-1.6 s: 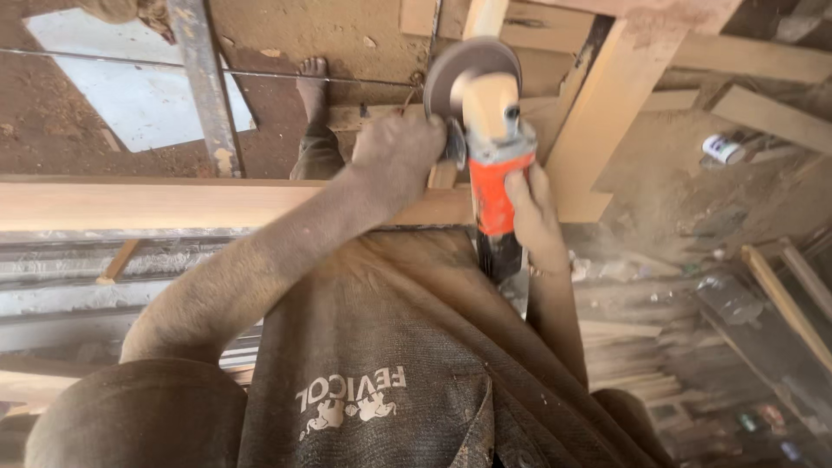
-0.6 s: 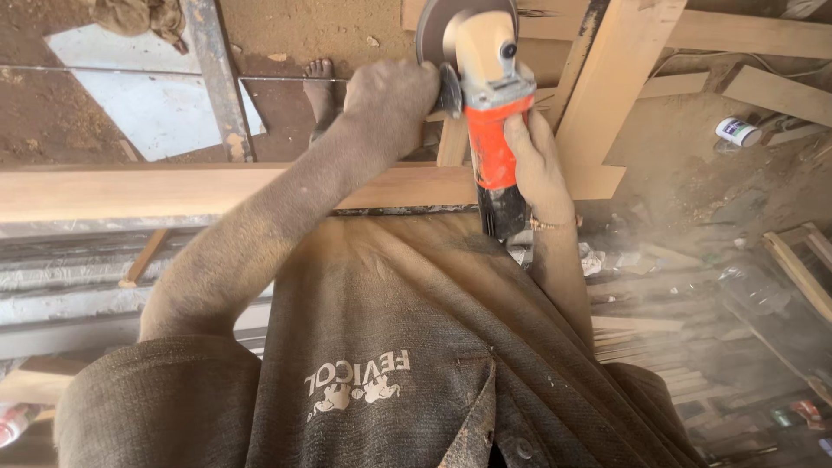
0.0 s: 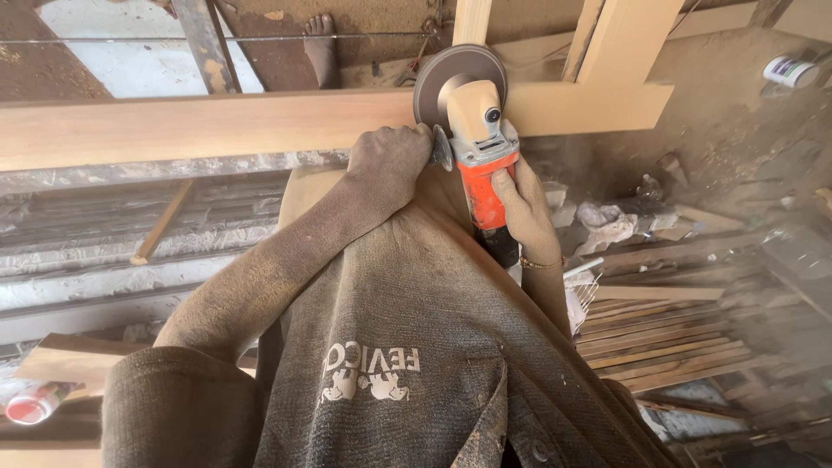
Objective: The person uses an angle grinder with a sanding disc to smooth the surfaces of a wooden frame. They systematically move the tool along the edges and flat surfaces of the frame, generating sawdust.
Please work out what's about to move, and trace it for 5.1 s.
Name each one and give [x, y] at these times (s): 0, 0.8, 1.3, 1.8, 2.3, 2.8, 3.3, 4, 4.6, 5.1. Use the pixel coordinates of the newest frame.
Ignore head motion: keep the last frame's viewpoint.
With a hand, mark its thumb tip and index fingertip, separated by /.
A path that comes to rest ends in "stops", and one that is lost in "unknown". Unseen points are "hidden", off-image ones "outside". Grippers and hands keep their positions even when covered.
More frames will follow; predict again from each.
orange angle grinder with sanding disc: [486, 159] [444, 143] [501, 147] [550, 139] [572, 185] [598, 189] [599, 220] [524, 68] [346, 52] [383, 0]
left hand: [403, 174]/[407, 153] [367, 165]/[370, 143] [426, 155]/[431, 134] [476, 140]/[487, 121] [443, 106]/[424, 49] outside unknown
right hand: [497, 168]/[493, 142] [455, 156]/[466, 142] [512, 159]/[522, 149] [567, 150]/[560, 132] [533, 204]/[573, 184] [556, 192]/[583, 184] [562, 217]/[589, 211] [507, 119]/[524, 53] [369, 96]/[347, 28] [386, 57]/outside

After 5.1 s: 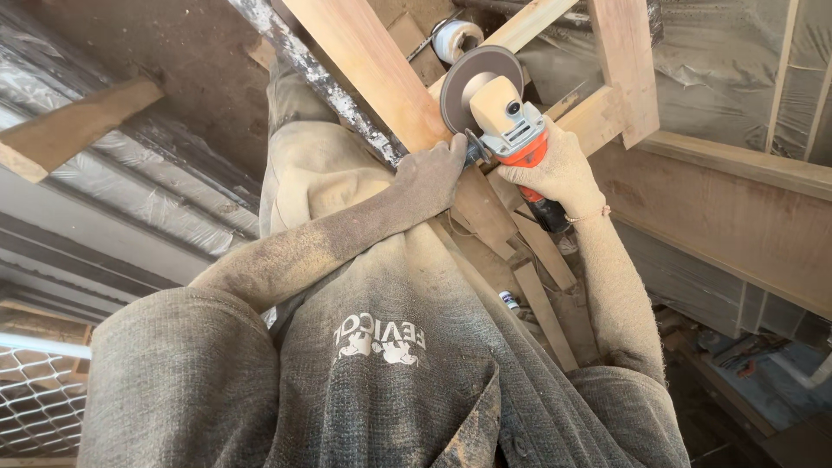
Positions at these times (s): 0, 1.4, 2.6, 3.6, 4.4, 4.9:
orange angle grinder with sanding disc: [517, 140] [663, 104] [522, 70] [431, 174] [654, 275] [615, 338]
left hand: [450, 175]/[451, 151] [571, 112]/[588, 89] [438, 106]/[449, 78] [365, 203]/[367, 181] [556, 213]/[558, 158] [601, 98]/[616, 19]
right hand: [499, 173]/[518, 122] [627, 126]/[639, 96] [532, 92]/[532, 59] [440, 191]/[450, 167] [617, 281]/[662, 259] [590, 321]/[607, 319]

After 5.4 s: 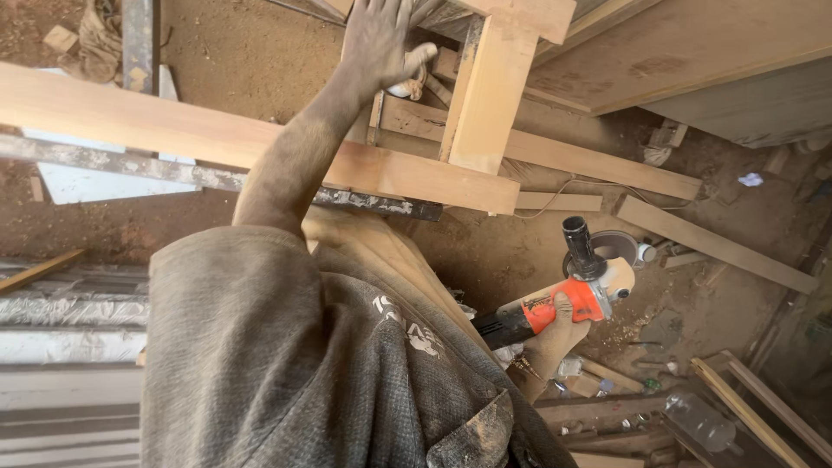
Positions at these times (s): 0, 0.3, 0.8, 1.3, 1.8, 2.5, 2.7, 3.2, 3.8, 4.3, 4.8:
orange angle grinder with sanding disc: [590, 295] [556, 265] [439, 272] [362, 334] [371, 315] [418, 197] [425, 190] [397, 310] [328, 346] [368, 353] [410, 349]
left hand: [441, 45]/outside [366, 202]/[342, 147] [336, 328]/[304, 273] [294, 333]/[302, 312] [311, 305]/[313, 294] [347, 206]/[356, 182] [358, 194]/[366, 172] [335, 309]/[339, 296] [271, 355]/[273, 342] [307, 344]/[311, 334] [352, 339]/[358, 327]
right hand: [563, 295]/[580, 291] [529, 275]/[553, 261] [419, 295]/[434, 264] [344, 349]/[373, 318] [372, 323]/[386, 303] [426, 202]/[421, 195] [433, 192]/[425, 188] [402, 314]/[402, 291] [333, 363]/[348, 339] [367, 365]/[378, 348] [414, 360]/[416, 338]

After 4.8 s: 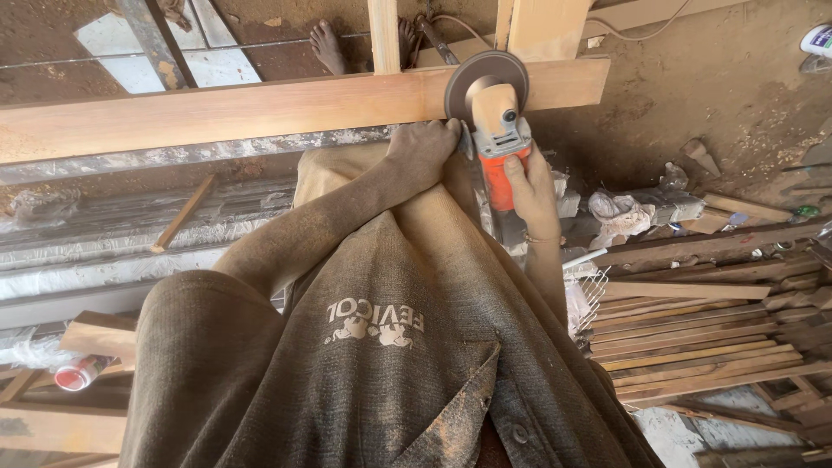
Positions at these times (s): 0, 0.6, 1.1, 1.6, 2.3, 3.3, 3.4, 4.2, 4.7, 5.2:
orange angle grinder with sanding disc: [503, 149] [604, 140] [609, 92] outside outside outside outside outside outside outside
left hand: [434, 154]/[438, 138] [538, 131]/[552, 106] [539, 98]/[548, 66] outside outside outside outside outside outside outside
right hand: [508, 154]/[508, 134] [621, 141]/[602, 130] [627, 96]/[605, 89] outside outside outside outside outside outside outside

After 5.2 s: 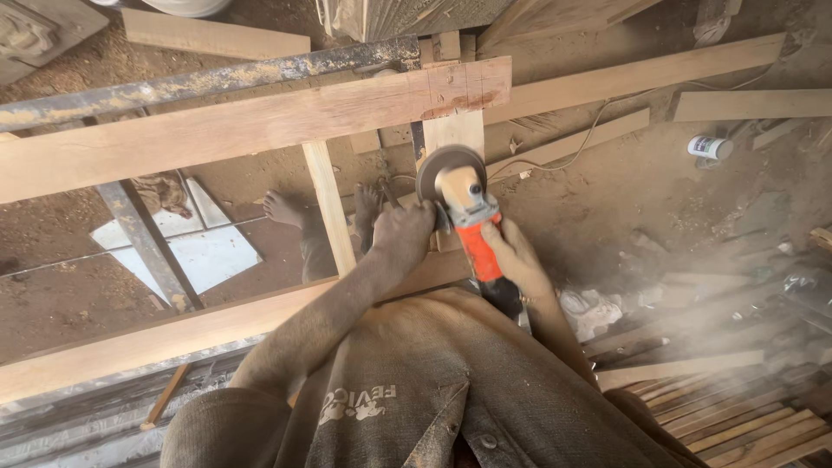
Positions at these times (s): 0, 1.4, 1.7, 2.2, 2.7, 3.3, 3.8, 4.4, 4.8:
orange angle grinder with sanding disc: [476, 220] [485, 363] [467, 336] [472, 264] [515, 364] [555, 265] [560, 292] [562, 343] [552, 289]
left hand: [415, 232]/[418, 216] [432, 350]/[438, 333] [413, 336]/[418, 322] [412, 271]/[415, 256] [468, 354]/[471, 344] [496, 276]/[496, 261] [501, 301]/[505, 289] [514, 338]/[511, 329] [499, 293]/[503, 281]
right hand: [484, 220]/[475, 218] [489, 379]/[490, 351] [476, 349]/[475, 329] [481, 275]/[473, 256] [525, 376]/[518, 353] [568, 275]/[552, 261] [573, 296]/[555, 282] [578, 353]/[560, 336] [566, 299]/[549, 286]

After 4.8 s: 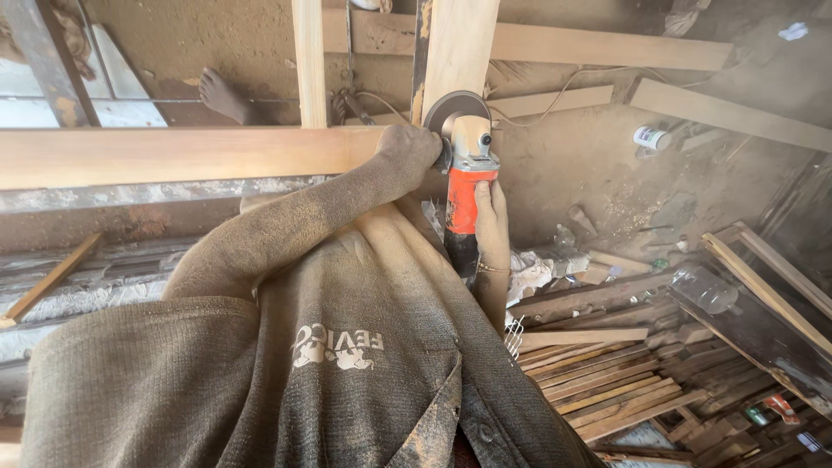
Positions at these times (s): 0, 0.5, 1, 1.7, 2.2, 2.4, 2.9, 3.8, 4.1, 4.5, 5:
orange angle grinder with sanding disc: [473, 169] [469, 82] [475, 47] [486, 28] [476, 24] [483, 38] [480, 26] outside outside outside outside
left hand: [415, 167]/[422, 154] [402, 83]/[407, 75] [402, 51]/[408, 48] [410, 38]/[415, 37] [409, 33]/[409, 25] [415, 60]/[419, 39] [417, 45]/[410, 28] [385, 11]/outside [362, 22]/[362, 4] [449, 6]/[451, 1] outside
right hand: [486, 178]/[471, 166] [482, 83]/[465, 78] [486, 48]/[467, 53] [503, 44]/[484, 47] [489, 21]/[480, 17] [493, 37]/[483, 33] [486, 17]/[475, 9] outside outside outside outside

